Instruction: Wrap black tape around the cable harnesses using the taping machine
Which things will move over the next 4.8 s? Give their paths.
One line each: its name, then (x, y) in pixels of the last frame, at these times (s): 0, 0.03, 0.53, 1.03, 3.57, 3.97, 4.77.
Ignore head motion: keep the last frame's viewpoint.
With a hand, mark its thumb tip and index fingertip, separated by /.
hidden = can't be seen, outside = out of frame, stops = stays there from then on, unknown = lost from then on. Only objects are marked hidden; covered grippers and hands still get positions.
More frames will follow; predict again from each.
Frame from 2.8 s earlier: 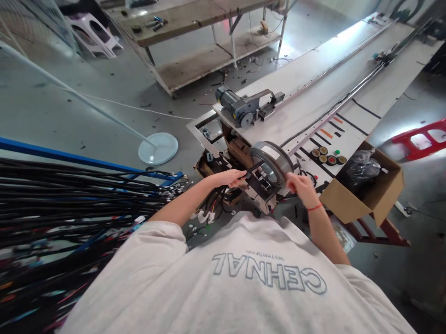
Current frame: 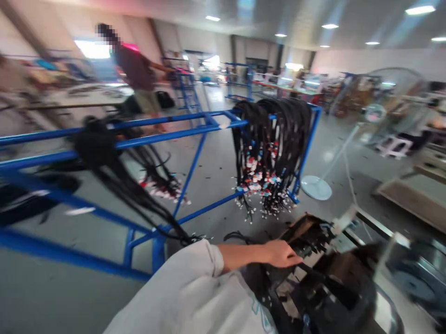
black cable harness with connectors: (307, 269) (299, 261) (234, 213) (181, 144) (198, 213) (263, 246) (333, 216)
left hand: (302, 264)/(290, 271) (294, 254)/(284, 260) (218, 171)/(231, 189) (89, 178)/(76, 174) (173, 166)/(175, 182) (252, 215)/(250, 228) (331, 218)/(315, 227)

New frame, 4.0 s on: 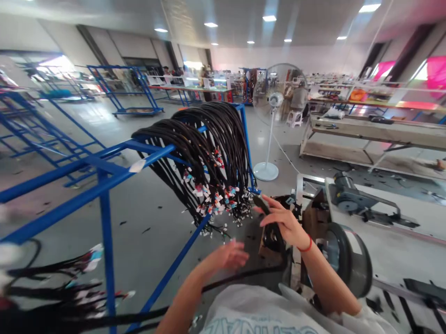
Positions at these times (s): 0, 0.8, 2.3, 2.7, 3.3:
black cable harness with connectors: (268, 270) (300, 195) (281, 249) (302, 243) (318, 249)
left hand: (236, 238)/(241, 252) (300, 198)/(292, 211) (274, 242)/(263, 246) (297, 239)/(289, 246) (317, 240)/(313, 250)
right hand: (272, 218)/(258, 229) (315, 207)/(314, 198) (321, 249)/(323, 261) unknown

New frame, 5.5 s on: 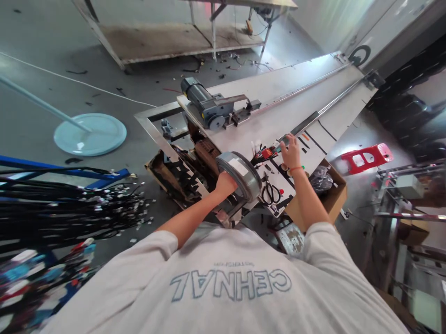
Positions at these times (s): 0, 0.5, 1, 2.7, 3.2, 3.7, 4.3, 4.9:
black cable harness with connectors: (256, 161) (239, 156) (242, 160) (215, 192) hidden hidden (218, 192) (219, 193)
left hand: (236, 180)/(237, 182) (230, 176)/(232, 174) (234, 182)/(232, 178) unknown
right hand: (283, 141)/(283, 139) (273, 136)/(279, 146) (279, 148)/(274, 147) (295, 170)/(299, 172) (262, 198)/(262, 187) (282, 189)/(293, 193) (285, 189)/(295, 196) (286, 188)/(293, 196)

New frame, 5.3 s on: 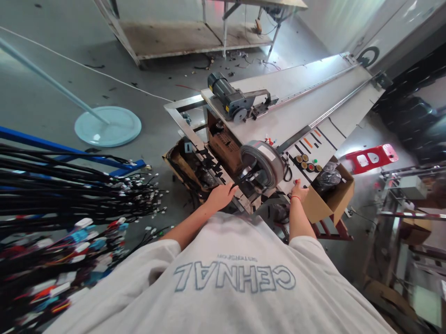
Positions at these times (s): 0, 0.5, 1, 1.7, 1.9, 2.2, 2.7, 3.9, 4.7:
black cable harness with connectors: (238, 181) (229, 187) (243, 179) (231, 187) (226, 191) (227, 192) (227, 188) (234, 185) (228, 188)
left hand: (236, 187)/(232, 191) (222, 194)/(219, 201) (236, 183)/(234, 191) (224, 202)/(216, 206) (209, 214)/(200, 220) (207, 209)/(200, 222) (211, 207)/(208, 217) (231, 195)/(230, 196) (221, 199)/(217, 206)

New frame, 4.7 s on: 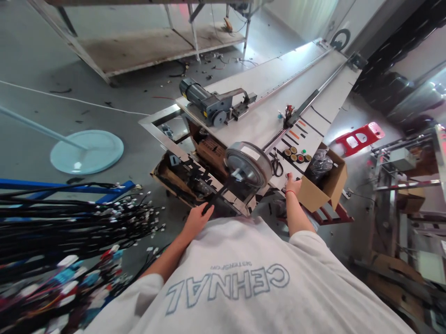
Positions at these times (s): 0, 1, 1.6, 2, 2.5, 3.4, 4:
black cable harness with connectors: (220, 194) (224, 193) (234, 181) (237, 175) (236, 178) (226, 163) (242, 174)
black-handled scissors: (276, 165) (276, 165) (276, 165) hidden hidden (243, 187) (282, 180)
left hand: (214, 207)/(211, 213) (217, 208)/(215, 211) (230, 184)/(233, 189) (232, 176)/(233, 176) (239, 187)/(237, 178) (228, 162)/(217, 154) (237, 178)/(240, 172)
right hand: (291, 173)/(297, 178) (290, 173)/(296, 178) (280, 146)/(281, 144) (235, 134)/(240, 146) (260, 151)/(266, 163) (239, 174)/(239, 194) (278, 184)/(281, 189)

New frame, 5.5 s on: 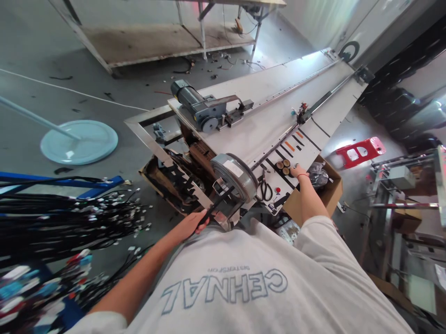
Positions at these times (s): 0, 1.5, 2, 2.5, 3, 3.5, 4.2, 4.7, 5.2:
black cable harness with connectors: (217, 202) (216, 186) (216, 199) (209, 206) (206, 207) (205, 206) (217, 196) (202, 205) (207, 201)
left hand: (210, 210)/(206, 225) (212, 191)/(216, 195) (216, 201)/(218, 196) (206, 216)/(203, 225) (200, 215)/(199, 218) (199, 217)/(196, 222) (216, 202)/(215, 204) (186, 220)/(187, 224) (201, 209)/(202, 213)
right hand: (290, 169)/(296, 168) (223, 189)/(222, 190) (212, 193)/(207, 182) (282, 186)/(284, 195) (286, 186)/(288, 195) (283, 186)/(288, 194) stops

